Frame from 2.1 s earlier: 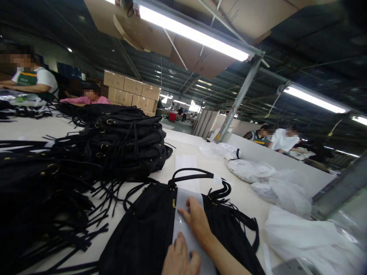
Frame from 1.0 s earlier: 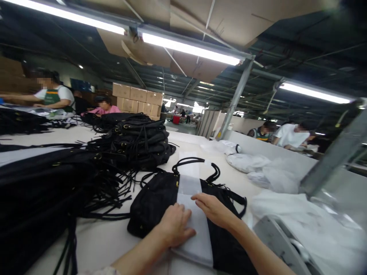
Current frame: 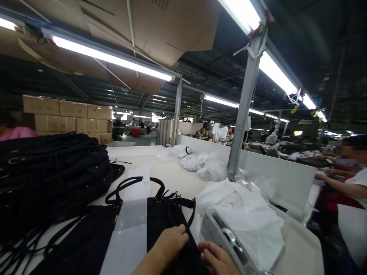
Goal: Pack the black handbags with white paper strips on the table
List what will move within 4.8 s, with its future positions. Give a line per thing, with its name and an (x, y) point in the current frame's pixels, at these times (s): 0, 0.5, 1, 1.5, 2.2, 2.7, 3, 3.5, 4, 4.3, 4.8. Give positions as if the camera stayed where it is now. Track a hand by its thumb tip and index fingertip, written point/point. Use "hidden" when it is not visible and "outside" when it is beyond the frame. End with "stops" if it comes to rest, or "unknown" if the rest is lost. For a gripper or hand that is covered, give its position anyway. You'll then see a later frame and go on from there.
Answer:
black handbag wrapped with a white paper strip: (129, 243) (127, 245) (127, 249) (128, 249) (129, 244) (131, 225) (132, 222) (122, 260) (121, 263) stops
left hand: (181, 244)/(186, 246) (186, 247)/(188, 250) (185, 243)/(187, 247) (185, 227)/(189, 234) (180, 224)/(184, 231) (172, 232)/(180, 241) (182, 233)/(187, 238) (190, 248)/(192, 240) (186, 257)/(193, 253) (188, 266)/(197, 259) outside/(203, 274)
right hand: (201, 249)/(196, 248) (199, 252)/(196, 245) (201, 249)/(199, 245) (196, 249)/(190, 242) (179, 253)/(171, 242) (186, 268)/(184, 270) unknown

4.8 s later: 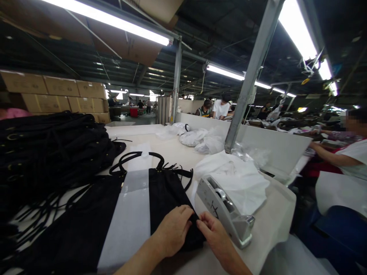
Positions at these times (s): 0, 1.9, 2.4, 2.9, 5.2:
black handbag wrapped with a white paper strip: (131, 216) hidden hidden (108, 197) (128, 194)

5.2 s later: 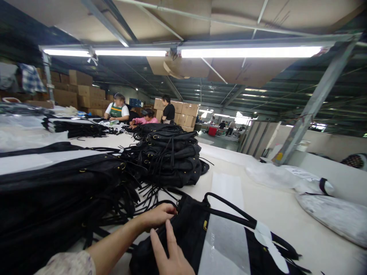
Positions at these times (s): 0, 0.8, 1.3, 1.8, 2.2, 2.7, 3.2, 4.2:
black handbag wrapped with a white paper strip: (224, 248) (224, 249) (224, 251) (222, 259) (222, 254) (219, 253) stops
left hand: (175, 220)/(177, 221) (184, 223)/(190, 225) (179, 208)/(181, 218) (167, 210)/(165, 212) (134, 266)/(141, 247) (143, 252)/(142, 250) (132, 272)/(128, 265) outside/(141, 254)
right hand: (155, 254)/(153, 230) (152, 253)/(167, 225) (149, 263)/(153, 240) outside/(142, 242) (158, 274)/(155, 234) outside/(147, 245) outside/(142, 254) (161, 266)/(161, 236)

